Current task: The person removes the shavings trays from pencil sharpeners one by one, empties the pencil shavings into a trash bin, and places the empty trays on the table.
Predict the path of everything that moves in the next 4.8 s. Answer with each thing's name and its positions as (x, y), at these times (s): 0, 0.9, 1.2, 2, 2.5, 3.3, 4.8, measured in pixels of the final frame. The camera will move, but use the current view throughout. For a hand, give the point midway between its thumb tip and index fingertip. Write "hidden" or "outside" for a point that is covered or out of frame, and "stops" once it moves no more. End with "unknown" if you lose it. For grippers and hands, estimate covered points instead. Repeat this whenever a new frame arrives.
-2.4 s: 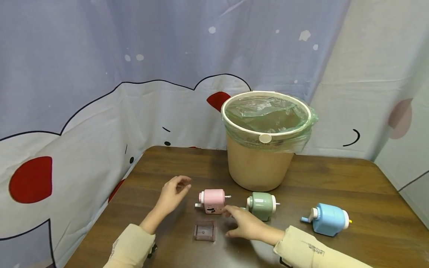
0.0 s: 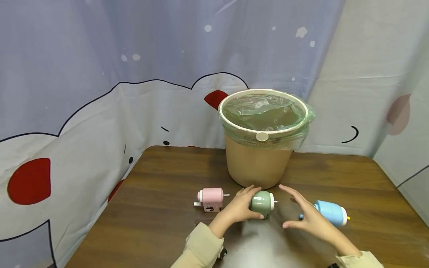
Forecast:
green pencil sharpener: (261, 203) (262, 202) (256, 195) (243, 199) (245, 213) (244, 221) (239, 215)
left hand: (259, 200) (259, 201) (254, 195) (245, 198) (247, 211) (247, 219) (241, 214)
right hand: (277, 203) (277, 201) (277, 196) (261, 202) (251, 217) (251, 224) (254, 217)

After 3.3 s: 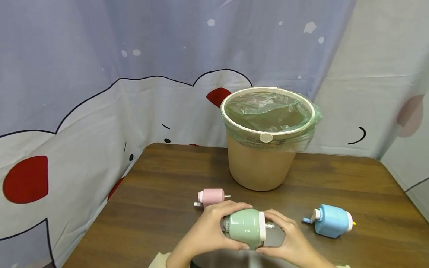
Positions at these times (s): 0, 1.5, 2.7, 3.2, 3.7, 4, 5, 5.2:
green pencil sharpener: (245, 227) (241, 220) (234, 213) (233, 208) (238, 206) (246, 202) (269, 199) (270, 199)
clear green shavings tray: hidden (261, 224) (264, 217) (275, 216) (293, 215) (307, 209) (331, 202) (335, 204)
left hand: (248, 224) (243, 218) (236, 211) (233, 206) (238, 204) (246, 201) (267, 197) (267, 198)
right hand: (252, 228) (256, 221) (267, 215) (278, 215) (297, 215) (312, 210) (335, 205) (338, 206)

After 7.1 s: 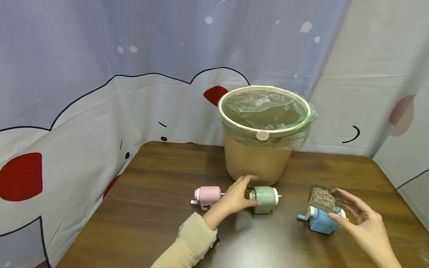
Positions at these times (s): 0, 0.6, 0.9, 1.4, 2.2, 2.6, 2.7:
clear green shavings tray: (324, 199) (313, 193) (310, 188) (305, 173) (295, 159) (299, 139) (301, 129)
left hand: (255, 188) (231, 177) (225, 174) (224, 152) (215, 107) (219, 107) (218, 107)
right hand: (329, 201) (318, 196) (315, 190) (309, 175) (300, 160) (302, 140) (304, 133)

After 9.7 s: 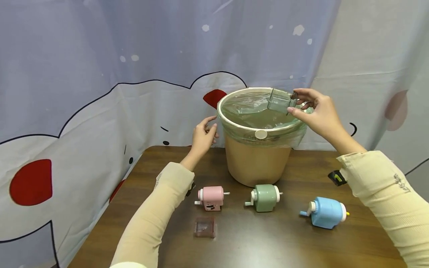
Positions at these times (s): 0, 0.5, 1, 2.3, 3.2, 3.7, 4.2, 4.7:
clear green shavings tray: hidden (289, 112) (287, 147) (266, 214) (265, 227) stops

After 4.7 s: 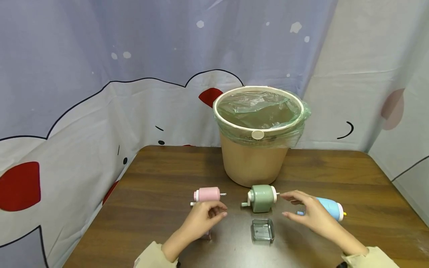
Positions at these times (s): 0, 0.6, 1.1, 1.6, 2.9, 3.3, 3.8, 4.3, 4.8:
blue pencil sharpener: (326, 211) (326, 211) (326, 211) (326, 211) (327, 213) (327, 215) (322, 208) (301, 197) (271, 193)
left hand: (225, 210) (252, 205) (282, 202) (312, 206) (325, 211) (324, 210) (317, 202) (298, 193) (270, 189)
right hand: (278, 203) (310, 194) (332, 198) (352, 203) (368, 211) (362, 208) (355, 204) (336, 199) (306, 203)

